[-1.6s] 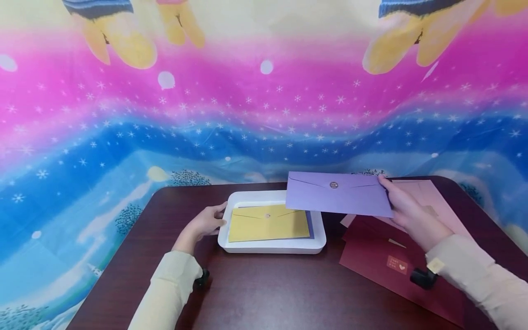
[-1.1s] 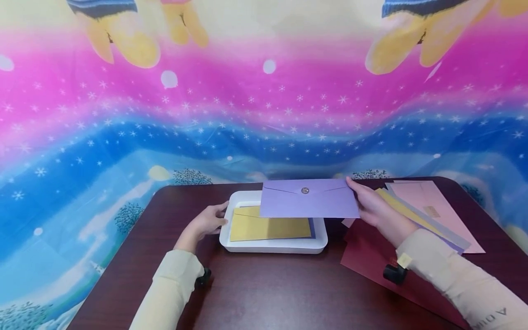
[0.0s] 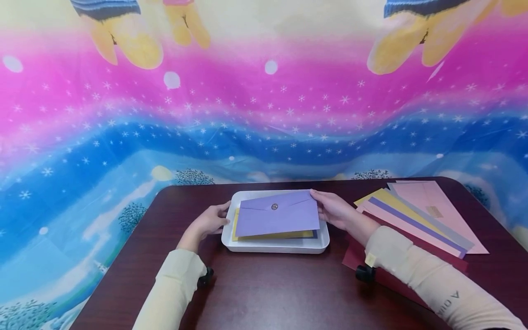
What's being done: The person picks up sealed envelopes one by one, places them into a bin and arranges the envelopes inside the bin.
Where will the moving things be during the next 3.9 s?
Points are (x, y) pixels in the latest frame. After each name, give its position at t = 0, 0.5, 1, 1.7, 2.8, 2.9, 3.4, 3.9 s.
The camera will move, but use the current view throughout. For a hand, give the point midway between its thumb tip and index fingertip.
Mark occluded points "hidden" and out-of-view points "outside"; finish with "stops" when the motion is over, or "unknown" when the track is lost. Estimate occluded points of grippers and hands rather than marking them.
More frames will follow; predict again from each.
right hand: (312, 193) (307, 196) (310, 195) (318, 195) (319, 191) (322, 188) (337, 189) (365, 207)

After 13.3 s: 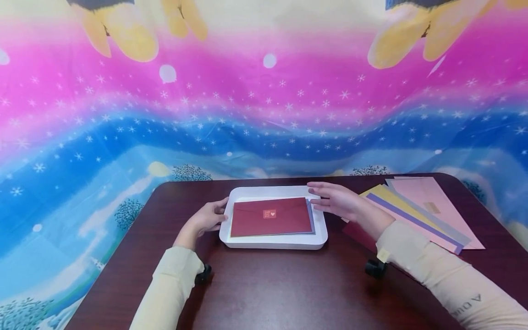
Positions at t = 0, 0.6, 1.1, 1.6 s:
right hand: (315, 188) (334, 179) (358, 196) (393, 218)

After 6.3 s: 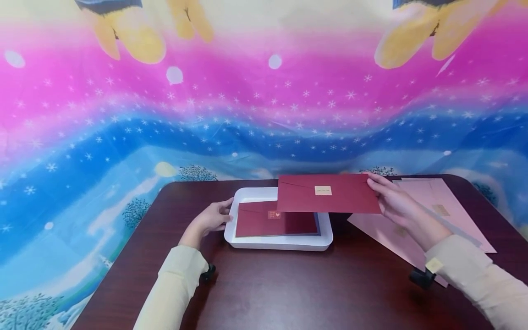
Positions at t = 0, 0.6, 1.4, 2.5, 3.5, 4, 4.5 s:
red envelope with gold label: (326, 193) (294, 201) (277, 212) (274, 213) (273, 221) stops
right hand: (370, 176) (333, 180) (314, 189) (315, 192) (323, 187) (335, 181) (355, 187)

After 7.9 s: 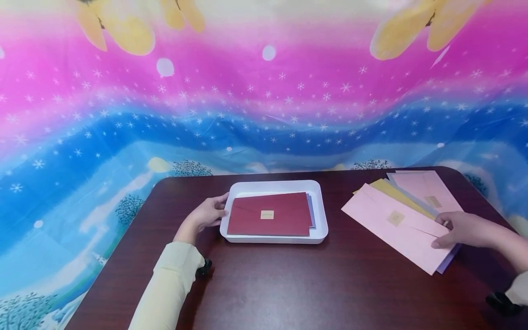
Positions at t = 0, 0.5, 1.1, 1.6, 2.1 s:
pink envelope with gold sticker: hidden (389, 214) (393, 199) (392, 178) (358, 178)

